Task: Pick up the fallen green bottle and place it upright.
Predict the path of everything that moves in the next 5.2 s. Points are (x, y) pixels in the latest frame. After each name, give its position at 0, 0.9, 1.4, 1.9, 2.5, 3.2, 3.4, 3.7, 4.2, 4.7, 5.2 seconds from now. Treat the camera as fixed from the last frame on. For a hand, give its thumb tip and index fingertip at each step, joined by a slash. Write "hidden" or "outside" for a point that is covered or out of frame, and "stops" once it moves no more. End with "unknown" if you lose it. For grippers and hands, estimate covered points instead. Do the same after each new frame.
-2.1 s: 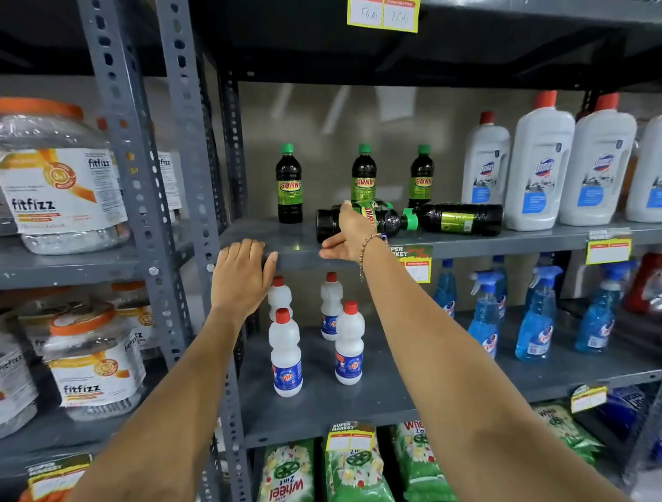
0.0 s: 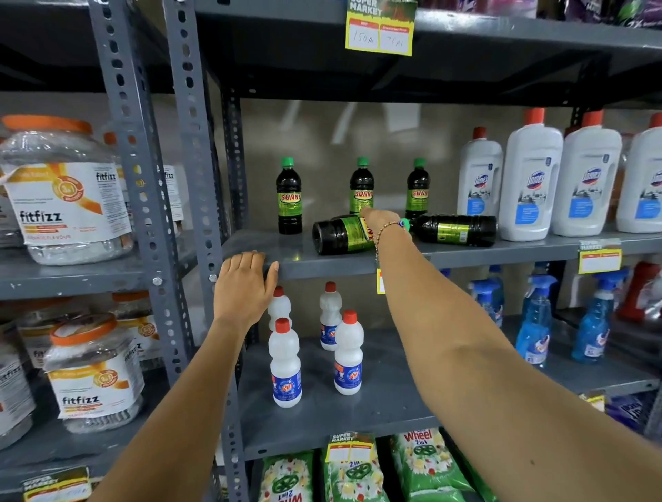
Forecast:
dark Sunny bottle with green cap: (354, 234) (296, 202) stops
left hand: (273, 266)/(260, 264) (272, 265)/(258, 264) (272, 264)/(259, 264) (272, 264)/(259, 263) (272, 264)/(259, 264) (273, 264)/(260, 264) (272, 265)/(260, 264) (272, 265)/(259, 265) (274, 264)/(262, 264) (287, 242)/(272, 232) (297, 239)/(281, 226)
right hand: (360, 203)/(371, 216) (270, 187)/(310, 174) (276, 240)/(296, 222) (287, 235)/(312, 216) (277, 244)/(306, 221) (284, 241)/(316, 217) (275, 243)/(309, 216) (275, 248)/(307, 221) (278, 241)/(303, 224) (292, 241)/(304, 226) (301, 241)/(303, 228)

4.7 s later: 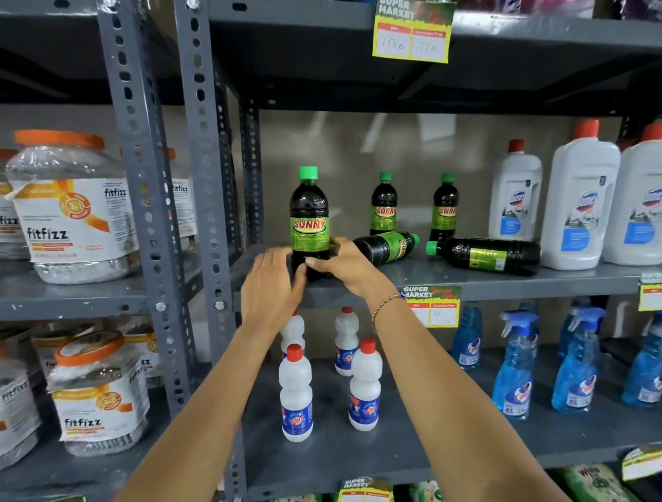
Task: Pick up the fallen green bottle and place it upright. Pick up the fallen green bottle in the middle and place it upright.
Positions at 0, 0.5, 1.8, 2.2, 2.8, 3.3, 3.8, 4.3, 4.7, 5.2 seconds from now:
dark Sunny bottle with green cap: (385, 247) (385, 247) (385, 247) (393, 250) (406, 254) (407, 219) (401, 222) (406, 221) stops
left hand: (301, 266)/(285, 254) (313, 263)/(296, 247) (375, 291)/(359, 287) (374, 288)/(360, 281) (376, 287)/(362, 279) (375, 287)/(361, 281) stops

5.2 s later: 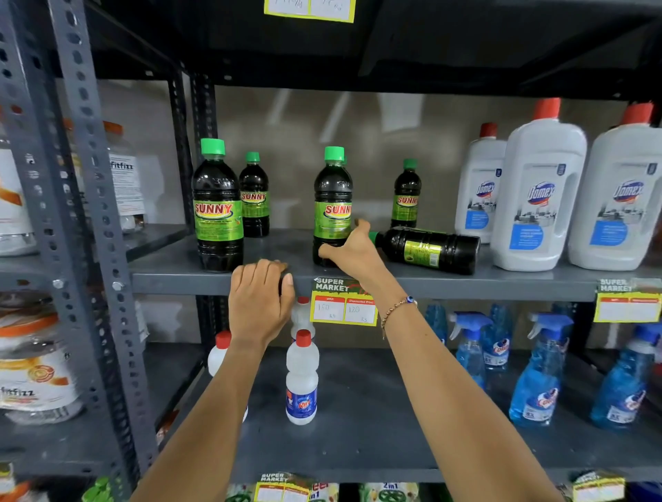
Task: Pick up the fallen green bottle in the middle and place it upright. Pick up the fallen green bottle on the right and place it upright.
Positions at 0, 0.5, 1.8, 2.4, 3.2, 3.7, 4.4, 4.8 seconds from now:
dark Sunny bottle with green cap: (426, 249) (426, 249) (426, 249) (426, 249) (426, 249) (426, 249) (421, 240) (430, 213)
left hand: (284, 272)/(278, 270) (281, 271)/(279, 269) (336, 258)/(322, 235) (335, 261)/(323, 235) (337, 262)/(324, 235) (310, 254)/(311, 252) (414, 279)/(393, 284) (408, 278)/(393, 277)
right hand: (318, 250)/(353, 226) (313, 254)/(350, 226) (337, 250)/(344, 232) (342, 253)/(343, 234) (351, 253)/(346, 236) (391, 221)/(394, 207) (412, 247)/(439, 244) (418, 225)/(437, 220)

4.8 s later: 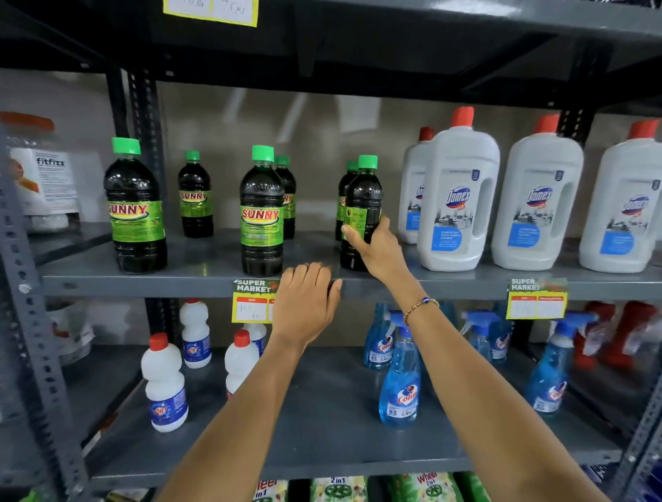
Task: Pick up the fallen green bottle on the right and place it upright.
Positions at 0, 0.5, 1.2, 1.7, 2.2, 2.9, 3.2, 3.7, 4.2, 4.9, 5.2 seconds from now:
left hand: (332, 278)/(321, 277) (330, 273)/(324, 270) (330, 274)/(325, 270) (330, 275)/(325, 271) (330, 274)/(324, 270) (330, 275)/(324, 271) (329, 274)/(324, 271) (331, 274)/(325, 271) (342, 265)/(324, 271) (360, 264)/(347, 245) (364, 267)/(351, 241)
right hand: (343, 226)/(367, 220) (345, 251)/(371, 224) (345, 247)/(377, 222) (347, 251)/(368, 230) (346, 252)/(369, 230) (346, 258)/(372, 232) (339, 257)/(368, 235) (349, 262)/(364, 239) (349, 260)/(356, 239) (372, 256)/(375, 237) (375, 260)/(378, 240)

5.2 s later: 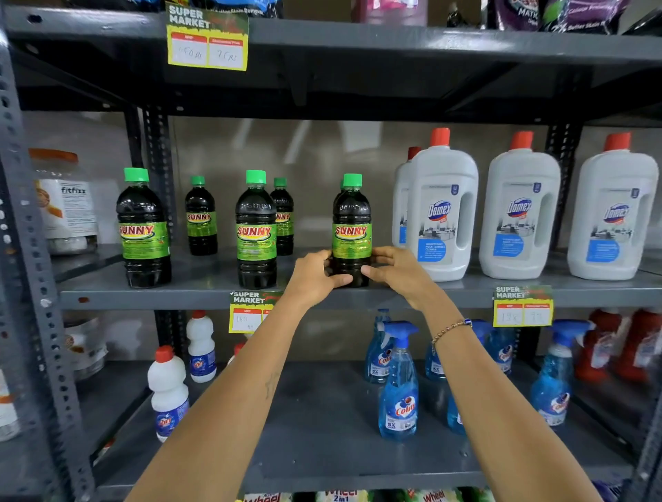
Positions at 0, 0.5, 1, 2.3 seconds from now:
left hand: (352, 279)/(340, 255) (351, 279)/(333, 252) (350, 279)/(333, 254) (240, 275)/(241, 260)
right hand: (363, 272)/(366, 253) (363, 273)/(365, 252) (363, 273)/(364, 254) (257, 282)/(268, 264)

